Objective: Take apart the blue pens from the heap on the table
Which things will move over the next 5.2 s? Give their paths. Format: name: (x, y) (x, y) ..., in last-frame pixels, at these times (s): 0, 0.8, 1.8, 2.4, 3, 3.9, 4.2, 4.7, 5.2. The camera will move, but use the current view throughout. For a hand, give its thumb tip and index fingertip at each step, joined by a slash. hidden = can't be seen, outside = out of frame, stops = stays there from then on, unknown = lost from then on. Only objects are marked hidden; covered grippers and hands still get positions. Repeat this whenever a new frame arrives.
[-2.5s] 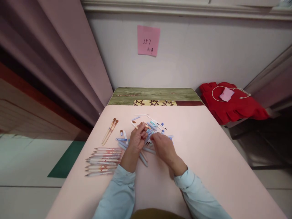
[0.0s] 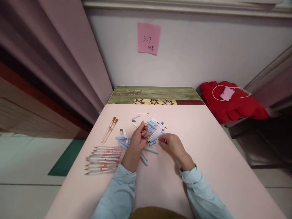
cream pen with brown top: (145, 127) (156, 130) (154, 130) (155, 136) (164, 134) (152, 135) (151, 136) (165, 133) (164, 133)
white pen refill: (136, 127) (145, 128) (145, 129) (145, 129) (145, 129) (146, 125) (147, 126) (151, 128) (152, 128)
left hand: (144, 121)/(144, 125) (154, 125)/(154, 131) (154, 125)/(154, 130) (151, 125)/(155, 127) (139, 122)/(142, 123) (147, 123)/(148, 125) (144, 123)/(146, 124) (144, 123)/(146, 124) (148, 123)/(149, 126)
right hand: (163, 142)/(159, 142) (163, 133)/(162, 132) (168, 128)/(167, 132) (153, 137)/(153, 136) (164, 135)/(164, 137) (153, 138)/(153, 138) (154, 138)/(156, 139) (165, 135)/(165, 136) (165, 135)/(165, 135)

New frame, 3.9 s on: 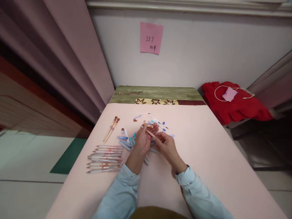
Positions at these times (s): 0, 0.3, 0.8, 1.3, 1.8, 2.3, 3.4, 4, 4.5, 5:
cream pen with brown top: (153, 135) (153, 135) (167, 133) (165, 133) (163, 131) (162, 131) (158, 131) (158, 131) (159, 131) (160, 132)
white pen refill: (147, 125) (148, 126) (153, 128) (153, 128) hidden hidden hidden hidden hidden hidden
left hand: (148, 123)/(150, 125) (146, 123)/(148, 124) (145, 123)/(147, 123) (149, 123)/(150, 126) (152, 124)/(150, 126) (152, 124)/(150, 127) (155, 125)/(152, 127) stops
right hand: (154, 137)/(154, 138) (156, 138)/(157, 139) (167, 135)/(167, 136) (167, 135)/(166, 135) (164, 133)/(163, 134) (163, 133)/(165, 133) (164, 131)/(163, 138) (165, 130)/(162, 138) (164, 132)/(162, 139) (162, 134)/(164, 136)

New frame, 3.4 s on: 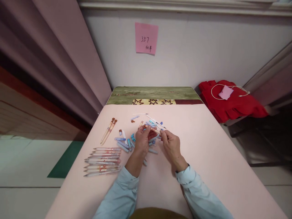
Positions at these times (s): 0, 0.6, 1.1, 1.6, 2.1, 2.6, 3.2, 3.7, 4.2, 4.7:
cream pen with brown top: (156, 131) (155, 131) (156, 132) (158, 132) (155, 130) (154, 130) (152, 129) (144, 127) (131, 138) (128, 159)
left hand: (152, 125)/(150, 128) (152, 126)/(151, 128) (153, 126)/(152, 128) (153, 126)/(152, 128) (155, 128)/(152, 126) (154, 127)/(151, 127) (155, 127)/(156, 128) (143, 122)/(144, 121) (131, 132)/(134, 132) (129, 148)/(134, 148)
right hand: (162, 131)/(161, 138) (162, 131)/(160, 139) (161, 132)/(159, 139) (159, 134)/(162, 136) (159, 133)/(160, 138) (157, 134)/(157, 136) (157, 133)/(153, 141) (177, 124)/(173, 127) (169, 128)/(167, 129) (169, 137)/(168, 138)

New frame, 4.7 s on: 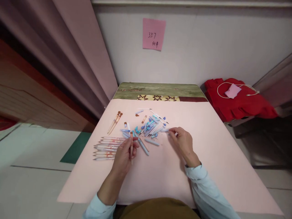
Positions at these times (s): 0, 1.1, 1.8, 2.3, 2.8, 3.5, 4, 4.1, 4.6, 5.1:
cream pen with brown top: (131, 147) (145, 138) (136, 141) (121, 124) hidden hidden hidden hidden hidden (131, 136)
heap of blue pen parts: (150, 128) (150, 128) (150, 128) (149, 127) (150, 126) (152, 125) (153, 125) (153, 125) (156, 123) (150, 121)
left hand: (133, 137)/(137, 138) (148, 138)/(151, 142) (137, 140)/(141, 142) (120, 131)/(121, 125) (121, 136)/(127, 130) (122, 136)/(130, 133) (126, 136)/(132, 133) (128, 136)/(133, 133) (145, 138)/(145, 132) (134, 133)/(137, 134)
right hand: (170, 131)/(169, 132) (150, 133)/(147, 132) (167, 130)/(166, 130) (141, 150)/(139, 145) (152, 143)/(148, 143) (164, 141)/(161, 138) (162, 143)/(160, 139) (162, 142)/(160, 139) (169, 139)/(167, 137) (138, 117)/(137, 117)

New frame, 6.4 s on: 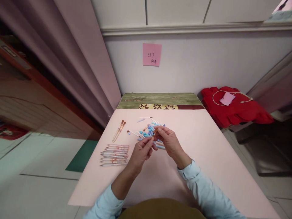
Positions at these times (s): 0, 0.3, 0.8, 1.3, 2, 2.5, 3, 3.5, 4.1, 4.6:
cream pen with brown top: (152, 140) (152, 139) (149, 139) (151, 140) (148, 144) (112, 134) (123, 132) (125, 126) (114, 129) (120, 127)
small brown pen topper: (156, 129) (154, 130) (151, 130) (154, 131) (151, 128) (110, 120) (123, 122) (126, 119) (114, 120) (119, 116)
left hand: (154, 139)/(157, 140) (154, 139)/(157, 140) (151, 141)/(151, 143) (153, 142)/(153, 144) (149, 141)/(151, 141) (114, 133)/(112, 131) (125, 131)/(124, 131) (126, 129)/(125, 129) (117, 129)/(115, 130) (123, 126)/(121, 127)
right hand: (159, 129)/(155, 129) (156, 130)/(153, 130) (153, 132)/(151, 132) (156, 132)/(154, 133) (159, 127)/(154, 127) (132, 134)/(132, 131) (139, 133)/(138, 133) (158, 142)/(156, 143) (126, 131)/(126, 130) (131, 134)/(129, 133)

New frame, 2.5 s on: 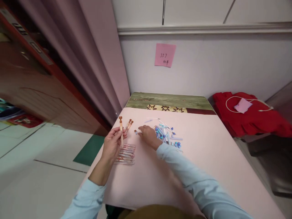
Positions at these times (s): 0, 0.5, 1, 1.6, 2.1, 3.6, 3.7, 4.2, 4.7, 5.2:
cream pen with brown top: (121, 132) (130, 130) (133, 125) (122, 126) (128, 125) (209, 134) stops
pair of cream pens with brown tops: (128, 127) (128, 127) (128, 127) (128, 127) (128, 127) (128, 127) (128, 127) (136, 125) (142, 124) (195, 133)
small brown pen topper: (120, 118) (132, 120) (134, 118) (123, 118) (128, 115) (204, 126) stops
left hand: (123, 131)/(122, 128) (133, 130)/(131, 129) (134, 128)/(132, 127) (125, 127)/(123, 128) (131, 124)/(129, 125) unknown
right hand: (139, 133)/(139, 130) (147, 133)/(145, 133) (166, 145)/(163, 145) (133, 130)/(133, 129) (138, 133)/(136, 132) (213, 140)/(213, 139) (212, 139)/(213, 139) (213, 138)/(213, 140) (219, 140)/(218, 141) (218, 140)/(217, 140)

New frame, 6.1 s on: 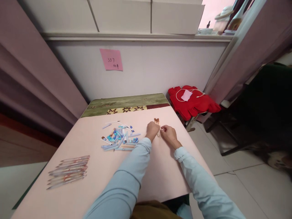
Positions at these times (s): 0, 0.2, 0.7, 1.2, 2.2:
left hand: (158, 126)/(156, 126) (155, 127)/(154, 128) (93, 136)/(94, 134) (104, 136)/(105, 134) (108, 136)/(109, 135)
right hand: (163, 130)/(161, 129) (165, 130)/(164, 129) (152, 134)/(152, 134) (147, 139)/(148, 138) (132, 147)/(133, 149)

